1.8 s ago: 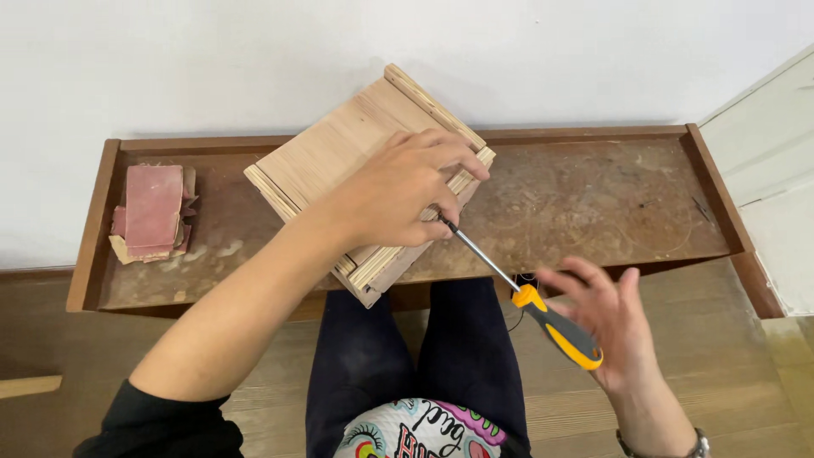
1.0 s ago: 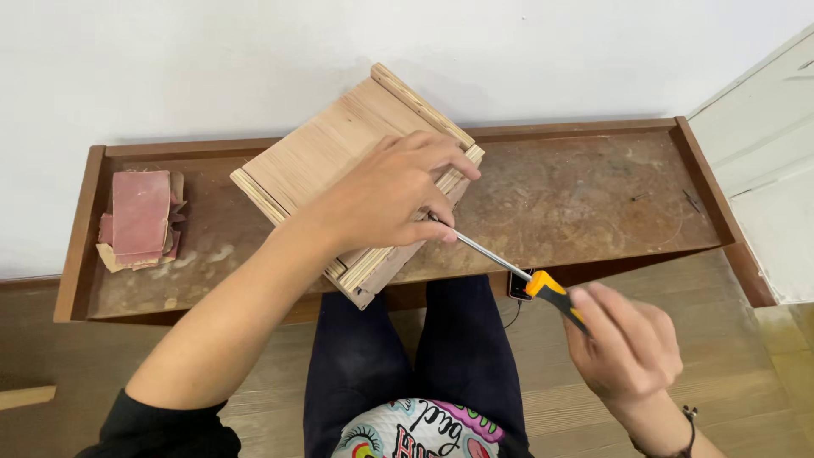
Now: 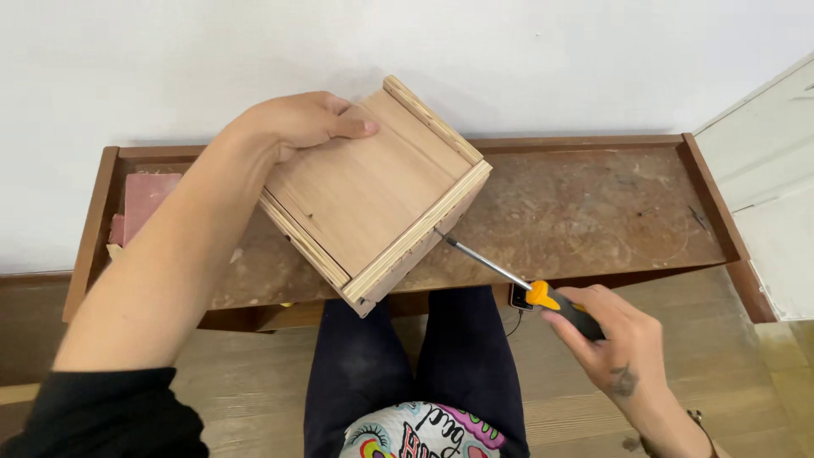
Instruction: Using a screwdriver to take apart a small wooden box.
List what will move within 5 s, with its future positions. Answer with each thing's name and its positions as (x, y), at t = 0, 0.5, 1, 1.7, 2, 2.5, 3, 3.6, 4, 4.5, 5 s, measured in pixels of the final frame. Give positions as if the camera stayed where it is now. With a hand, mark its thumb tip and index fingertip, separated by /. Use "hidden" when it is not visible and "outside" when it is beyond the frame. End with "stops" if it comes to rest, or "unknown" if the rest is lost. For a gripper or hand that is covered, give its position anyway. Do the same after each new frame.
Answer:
small plywood box: (369, 197) (362, 208) (363, 207) (366, 207) (365, 208) (365, 208) (379, 206) (390, 198) stops
yellow and black screwdriver: (537, 293) (555, 224) (498, 205) (500, 212) (498, 204) (500, 200) (504, 193) (517, 171) (514, 165) stops
dark metal screw: (439, 233) hidden hidden (454, 218) (455, 215) (455, 216) hidden hidden hidden (473, 182) (473, 181)
left hand: (377, 127)/(380, 140) (335, 156)/(336, 143) (323, 159)/(331, 142) (324, 158)/(333, 140) (323, 159)/(333, 141) (320, 158)/(330, 140) (341, 165)/(337, 142) (359, 180)/(340, 136) (361, 177)/(339, 137) (359, 178)/(336, 137) (358, 178)/(332, 132)
right hand: (546, 313)/(557, 297) (508, 240)/(499, 234) (453, 212)/(454, 230) (459, 220)/(461, 224) (459, 212)/(456, 235) (458, 211)/(457, 229) (469, 202)/(469, 224) (475, 177)/(473, 195) stops

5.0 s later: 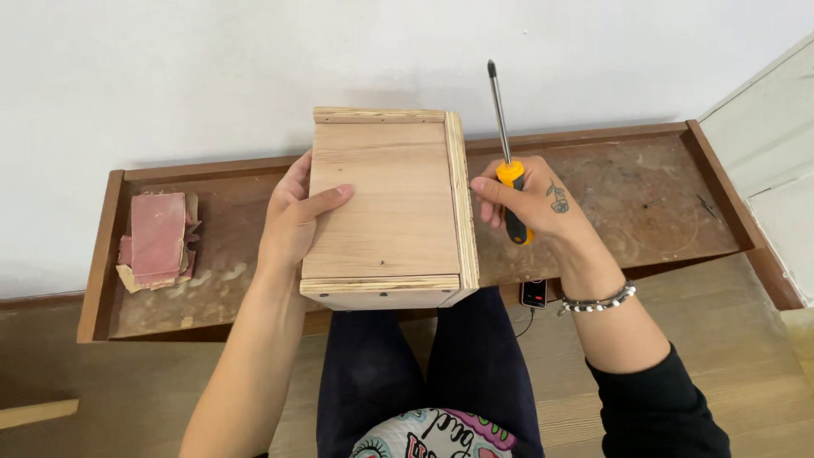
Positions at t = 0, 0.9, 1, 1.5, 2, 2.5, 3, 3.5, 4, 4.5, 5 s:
yellow and black screwdriver: (509, 165) (513, 169) (516, 172) (524, 182) (524, 178) (523, 191) (524, 197) (513, 190) (506, 233) (503, 222) (513, 205)
dark metal screw: (469, 186) (470, 188) (470, 190) (472, 190) (473, 189) (475, 192) (474, 191) (471, 186) (471, 128) stops
left hand: (353, 191)/(327, 146) (352, 193)/(324, 147) (353, 192)/(323, 146) (351, 190)/(323, 147) (351, 189)/(324, 146) (352, 190)/(323, 146) (349, 190)/(321, 147) (353, 189)/(324, 147) (354, 191)/(322, 147) (291, 164)/(314, 153) (335, 141)/(334, 119)
right hand: (470, 181)/(475, 199) (471, 185)/(475, 198) (472, 192)/(477, 193) (478, 188)/(481, 187) (479, 184)/(481, 192) (480, 196)/(485, 188) (481, 189)/(485, 186) (471, 178)/(475, 194) (457, 244)/(485, 175) (464, 228)/(479, 166) (474, 217)/(478, 155)

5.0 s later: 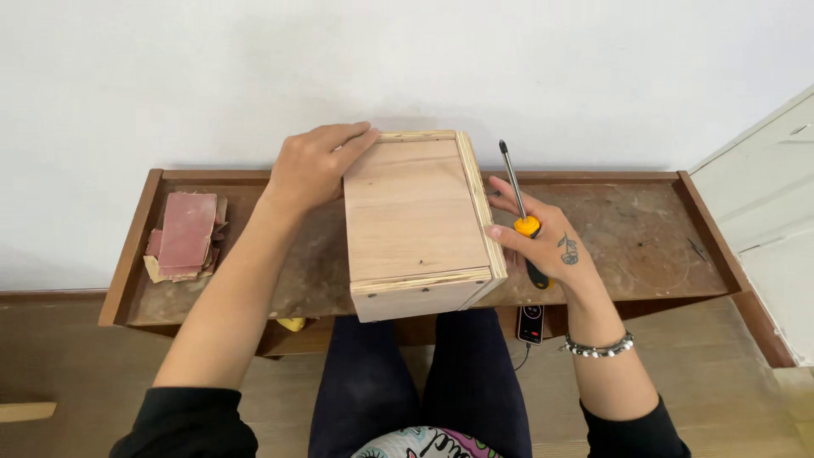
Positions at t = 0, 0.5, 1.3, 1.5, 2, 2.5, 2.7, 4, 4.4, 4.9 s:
small plywood box: (420, 224) (434, 222) (447, 221) (448, 222) (459, 222) (461, 223) (462, 223) (493, 219) (493, 221) (442, 230)
yellow and black screwdriver: (525, 223) (620, 232) (578, 289) (569, 263) (545, 228) (560, 230) (560, 230) (612, 315) (602, 313) (610, 319)
dark metal screw: (425, 289) (425, 289) (425, 289) (425, 289) (425, 289) (425, 289) (425, 289) (425, 289) (545, 259) (550, 259)
left hand: (366, 156)/(368, 137) (355, 155)/(357, 150) (348, 190)/(353, 175) (352, 198)/(355, 186) (357, 220)/(360, 207) (358, 218)/(363, 202) (365, 217)/(363, 203) (554, 288)/(542, 225) (564, 291)/(541, 231) (489, 315)/(451, 273)
right hand: (489, 231)/(495, 178) (589, 234)/(595, 233) (560, 308)/(570, 276) (560, 280)/(578, 238) (538, 234)/(549, 216) (485, 290)/(520, 281) (518, 297)/(534, 278) (611, 340)/(615, 310) (603, 336)/(607, 307) (628, 336)/(609, 349)

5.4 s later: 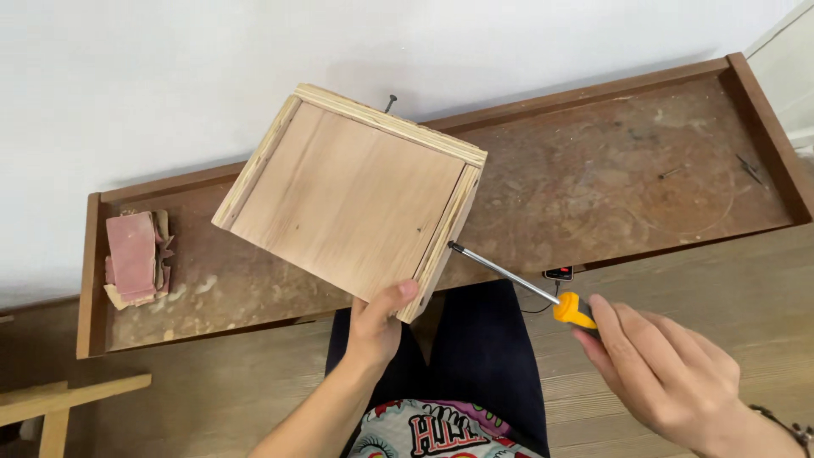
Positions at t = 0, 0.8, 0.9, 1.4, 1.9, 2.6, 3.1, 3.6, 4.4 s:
small plywood box: (355, 200) (346, 196) (350, 196) (345, 197) (351, 197) (358, 203) (347, 206) (343, 207) (331, 206)
yellow and black screwdriver: (565, 305) (568, 294) (569, 293) (563, 303) (571, 298) (612, 259) (546, 337) (497, 369) (510, 364)
dark metal screw: (450, 244) (441, 244) (449, 250) (449, 249) (456, 245) (443, 261) (434, 272) (420, 284) (422, 285)
left hand: (410, 286)/(407, 245) (424, 299)/(438, 253) (429, 301)/(438, 254) (427, 301)/(437, 255) (433, 299)/(444, 266) (443, 306)/(451, 257) (400, 325)/(415, 271) (371, 329)/(389, 278) (367, 331)/(390, 282)
right hand: (577, 325)/(596, 304) (584, 311)/(607, 294) (582, 305)/(606, 289) (576, 325)/(594, 339) (574, 326)/(610, 334) (645, 234)/(640, 244) (572, 384)/(574, 306) (528, 403)/(524, 368) (557, 394)/(528, 354)

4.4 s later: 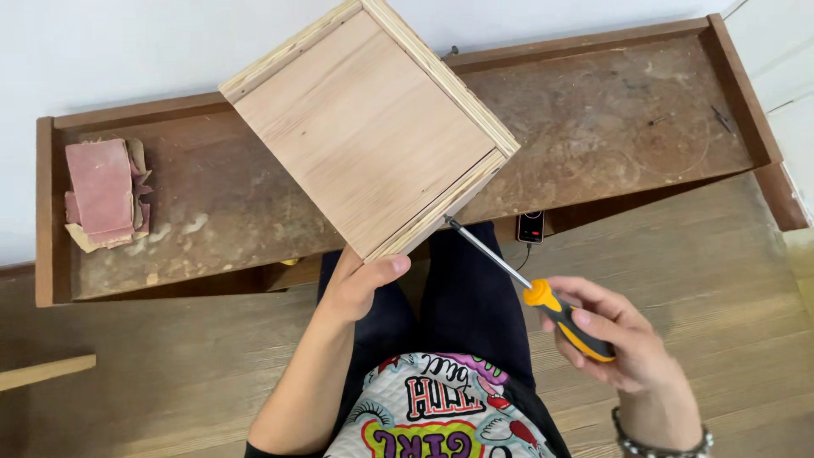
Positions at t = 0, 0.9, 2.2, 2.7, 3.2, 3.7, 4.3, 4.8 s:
small plywood box: (368, 127) (363, 121) (357, 122) (356, 127) (362, 117) (351, 117) (357, 128) (355, 128)
yellow and black screwdriver: (535, 291) (568, 269) (567, 242) (581, 232) (590, 220) (577, 227) (563, 244) (560, 235)
dark metal screw: (448, 220) (463, 194) (459, 183) (463, 182) hidden hidden (450, 184) (451, 177)
left hand: (404, 259)/(425, 211) (429, 244)/(442, 205) (437, 236)/(444, 194) (437, 236)/(443, 196) (530, 236)/(555, 176) (524, 209)/(506, 200) (480, 118)/(497, 72) (474, 116)/(477, 16)
right hand: (576, 318)/(545, 286) (580, 298)/(587, 283) (574, 269)/(577, 259) (614, 222)/(609, 234) (594, 212)/(633, 222) (646, 216)/(587, 235) (601, 270)/(586, 271) (572, 272)/(581, 234)

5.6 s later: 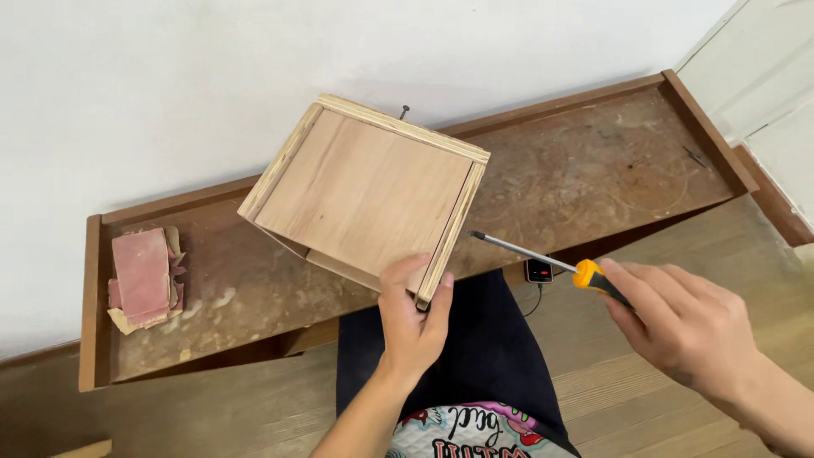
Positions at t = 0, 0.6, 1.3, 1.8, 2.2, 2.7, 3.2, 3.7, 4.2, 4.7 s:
yellow and black screwdriver: (582, 272) (579, 276) (615, 265) (505, 225) (502, 226) (495, 232) (507, 231) (497, 258) (506, 268) (510, 260)
dark metal screw: (472, 233) (475, 236) (464, 235) (455, 234) (455, 231) (457, 233) (459, 235) stops
left hand: (446, 280)/(423, 257) (451, 293)/(424, 269) (423, 304)/(372, 278) (436, 314)/(416, 313) (437, 312)/(416, 315) (434, 312)/(415, 317) (435, 314)/(417, 319) (433, 313)/(417, 320) (416, 298)/(385, 244) (426, 288)/(419, 240)
right hand: (607, 292)/(606, 267) (595, 298)/(589, 276) (567, 272)/(570, 275) (456, 239)/(454, 249) (458, 228)/(460, 248) (454, 236)/(464, 259) (465, 230)/(465, 246) (462, 242)/(473, 246) (458, 236)/(468, 231) (468, 240)/(474, 238)

